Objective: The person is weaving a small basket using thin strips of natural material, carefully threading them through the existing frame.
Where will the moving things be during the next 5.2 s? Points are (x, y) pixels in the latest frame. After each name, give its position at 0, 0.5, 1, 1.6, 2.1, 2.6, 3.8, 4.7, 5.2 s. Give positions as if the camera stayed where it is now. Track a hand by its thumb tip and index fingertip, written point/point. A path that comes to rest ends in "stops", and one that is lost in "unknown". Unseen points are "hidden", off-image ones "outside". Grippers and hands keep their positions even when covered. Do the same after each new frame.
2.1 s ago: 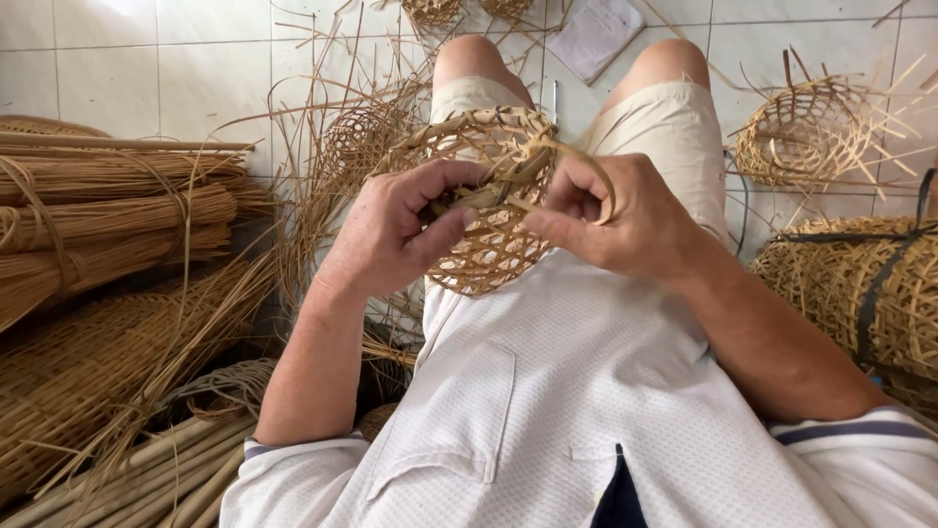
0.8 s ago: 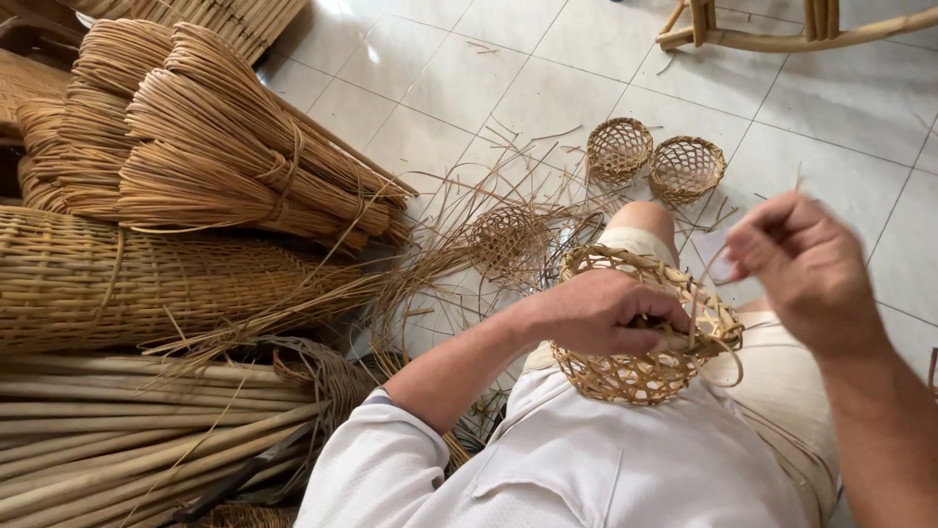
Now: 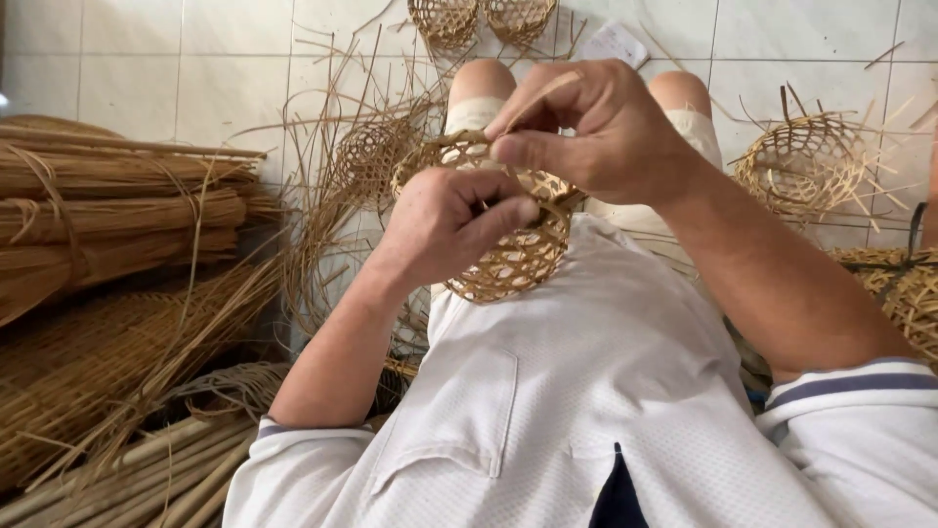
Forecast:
small open-weave basket: (491, 217) (493, 216) (490, 221) (497, 214) (494, 218) (482, 221) (500, 206) (512, 201) (509, 198)
thin flat weaving strip: (535, 100) (463, 125) (445, 132) (448, 128) (449, 119) (463, 128) (675, 47) (584, 92) (629, 134)
left hand: (534, 213)/(527, 216) (524, 183)/(499, 221) (502, 164)/(503, 202) (503, 176)/(504, 212) (502, 168)/(503, 204) (490, 176)/(483, 198) (550, 232)/(547, 175) (547, 212)/(542, 189) (534, 211)/(529, 181)
right hand: (503, 162)/(502, 146) (531, 232)/(523, 199) (532, 230)/(530, 209) (546, 240)/(526, 232) (542, 234)/(528, 223) (553, 244)/(550, 222) (540, 204)/(557, 189) (706, 26)/(675, 50) (634, 177)/(647, 156)

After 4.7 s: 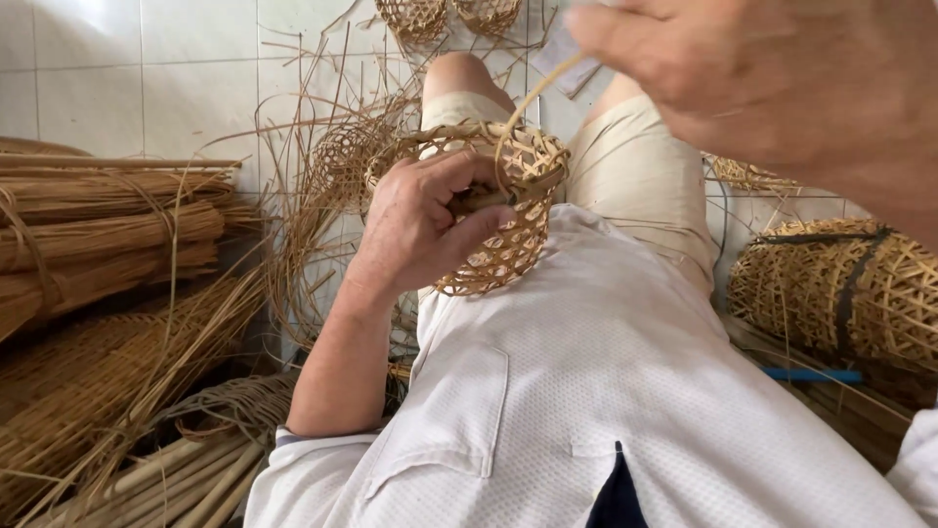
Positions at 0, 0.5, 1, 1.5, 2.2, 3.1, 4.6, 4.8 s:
small open-weave basket: (476, 205) (473, 203) (461, 205) (455, 213) (455, 218) stops
thin flat weaving strip: (539, 88) (589, 128) (578, 103) (588, 57) (568, 116) (594, 316) (553, 150) (544, 155)
left hand: (513, 215)/(505, 191) (500, 214)/(491, 183) (492, 214)/(487, 183) (497, 219)/(488, 191) (495, 231)/(497, 191) (500, 226)/(498, 204) (501, 225)/(492, 200) (497, 225)/(492, 199)
right hand: (657, 12)/(628, 39) (599, 172)/(608, 151) (537, 193)/(549, 183) (522, 186)/(541, 155) (491, 180)/(498, 157) (583, 299)/(511, 226) (558, 188)/(558, 168) (535, 201)/(545, 187)

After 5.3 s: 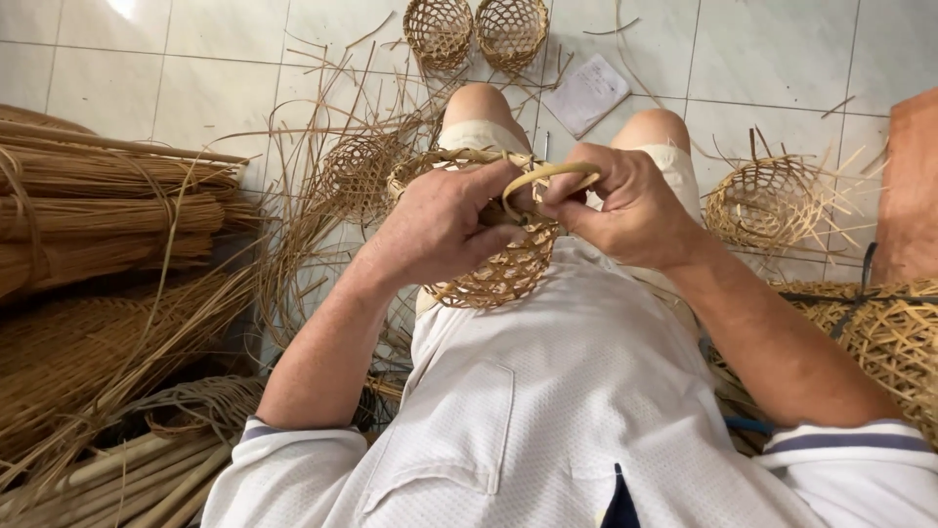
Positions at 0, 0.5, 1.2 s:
left hand: (519, 231)/(516, 208) (522, 232)/(517, 206) (520, 209)/(522, 202)
right hand: (537, 215)/(550, 206) (531, 228)/(546, 208) (534, 240)/(544, 208)

